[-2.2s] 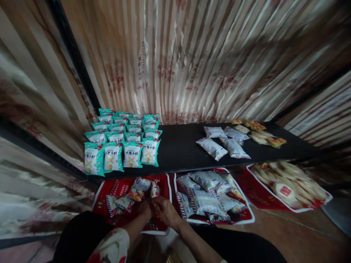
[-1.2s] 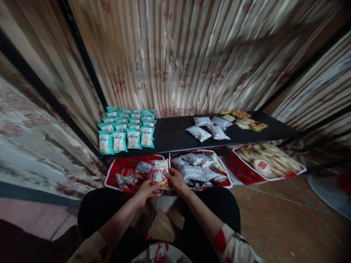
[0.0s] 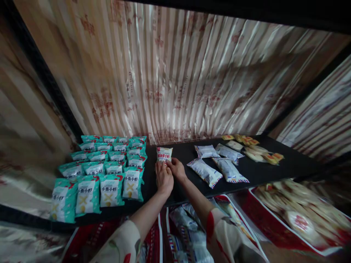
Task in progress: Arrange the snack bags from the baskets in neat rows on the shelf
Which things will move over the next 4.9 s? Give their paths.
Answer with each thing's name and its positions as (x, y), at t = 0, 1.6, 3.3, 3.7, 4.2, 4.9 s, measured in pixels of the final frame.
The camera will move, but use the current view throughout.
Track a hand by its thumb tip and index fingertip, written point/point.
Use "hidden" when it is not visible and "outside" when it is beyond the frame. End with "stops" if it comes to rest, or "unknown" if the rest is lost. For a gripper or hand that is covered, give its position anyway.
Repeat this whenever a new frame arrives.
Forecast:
white and orange snack bag: (164, 156) (152, 148) (151, 145) stops
white and orange snack bag: hidden hidden (130, 236) (136, 252) outside (169, 198)
left hand: (167, 169)/(164, 162) (162, 157)/(163, 154) (122, 258)/(130, 251) outside outside (147, 220)/(156, 210)
right hand: (168, 161)/(168, 160) (160, 155)/(162, 151) (132, 234)/(137, 237) outside/(146, 248) (168, 246)/outside (176, 204)/(171, 201)

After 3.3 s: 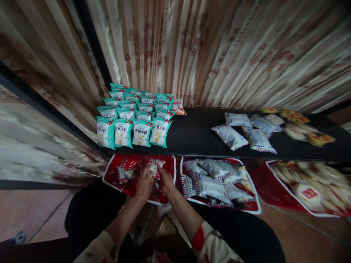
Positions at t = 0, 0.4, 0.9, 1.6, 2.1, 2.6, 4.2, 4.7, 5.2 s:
white and orange snack bag: (154, 168) (162, 183) (177, 212) (211, 147) (196, 115) (185, 107) stops
white and orange snack bag: hidden hidden hidden hidden hidden hidden (145, 166) (150, 169) (165, 182)
left hand: (150, 177)/(155, 175) (150, 189)/(156, 190) (145, 192)/(147, 199) (179, 156)/(186, 152) (188, 134)/(188, 124) (184, 126)/(181, 119) (145, 173)/(149, 166) (144, 170)/(149, 166) (160, 192)/(164, 183)
right hand: (157, 166)/(161, 169) (165, 181)/(169, 175) (193, 175)/(174, 188) (205, 151)/(199, 149) (194, 118)/(194, 119) (184, 112)/(185, 109) (153, 175)/(152, 173) (151, 165)/(150, 172) (168, 181)/(163, 179)

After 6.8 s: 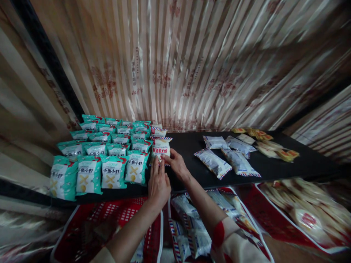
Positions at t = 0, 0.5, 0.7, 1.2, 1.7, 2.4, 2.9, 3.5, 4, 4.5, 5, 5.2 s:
white and orange snack bag: hidden hidden hidden hidden hidden (110, 234) (114, 234) (139, 233) (138, 239) (149, 231) (171, 166) (165, 157)
left hand: (163, 174)/(163, 160) (160, 170)/(159, 157) (159, 170)/(159, 157) (160, 169)/(158, 157) (160, 173)/(162, 162) (105, 242)/(112, 226) (109, 244)/(114, 229) outside/(133, 229) (129, 250)/(124, 238) (138, 226)/(149, 210) (161, 194)/(164, 181) (162, 188)/(162, 173)
right hand: (163, 156)/(163, 151) (160, 153)/(164, 145) (161, 150)/(169, 140) (160, 145)/(162, 139) (163, 149)/(170, 143) (111, 238)/(113, 230) (113, 224)/(113, 229) (143, 236)/(143, 231) (149, 248)/(149, 236) (160, 249)/(160, 216) (173, 177)/(174, 171) (166, 167)/(168, 163)

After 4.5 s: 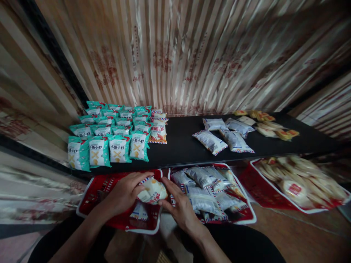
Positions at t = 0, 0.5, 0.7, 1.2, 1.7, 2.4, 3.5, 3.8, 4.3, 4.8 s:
white and orange snack bag: (152, 190) (170, 142) (165, 136) (161, 134) stops
white and orange snack bag: (105, 200) (105, 200) (105, 200) (105, 200) (105, 200) (105, 200) (127, 192) (135, 191) (147, 212) (167, 173)
left hand: (143, 184)/(151, 175) (161, 164)/(164, 154) (162, 161)/(163, 149) (159, 159)/(159, 146) (159, 158)/(159, 145) (156, 166)/(161, 160) (120, 196)/(123, 186) (123, 201)/(128, 184) (133, 208)/(152, 211) (150, 176)/(159, 165)
right hand: (160, 201)/(160, 180) (172, 151)/(174, 148) (166, 144)/(169, 142) (162, 141)/(170, 133) (163, 141)/(166, 133) (168, 146)/(171, 139) (129, 188)/(129, 192) (141, 185)/(144, 186) (157, 217)/(148, 208) (178, 184)/(169, 173)

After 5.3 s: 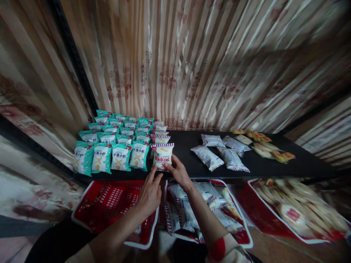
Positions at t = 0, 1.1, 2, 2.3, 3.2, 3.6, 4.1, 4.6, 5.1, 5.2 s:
white and orange snack bag: (138, 229) (138, 229) (138, 229) (138, 229) (131, 220) (132, 219) (134, 216) outside outside outside
left hand: (156, 185)/(162, 174) (156, 174)/(161, 160) (158, 172)/(160, 160) (158, 172)/(160, 160) unknown
right hand: (165, 163)/(165, 152) (165, 156)/(168, 148) (163, 155)/(163, 148) (163, 156)/(166, 148) (136, 224)/(130, 224) unknown

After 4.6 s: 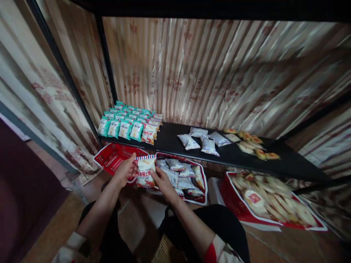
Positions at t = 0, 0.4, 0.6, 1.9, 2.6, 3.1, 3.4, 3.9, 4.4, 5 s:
white and orange snack bag: (145, 170) (164, 198) (179, 197) (175, 115) (170, 116) (170, 116) (171, 116) (171, 119) stops
left hand: (139, 155)/(137, 165) (162, 191)/(158, 188) (175, 193)/(170, 189) (173, 121)/(171, 118) (168, 120)/(168, 119) (169, 121)/(168, 121) (171, 123)/(170, 122) (184, 141)/(184, 139) (187, 145)/(189, 140) (187, 140)/(188, 138)
right hand: (151, 170)/(148, 169) (170, 187)/(164, 190) (184, 189)/(177, 192) (173, 122)/(174, 122) (169, 121)/(172, 120) (169, 121)/(172, 121) (174, 122)/(175, 121) (193, 140)/(192, 138) (195, 137)/(188, 142) (197, 143)/(193, 143)

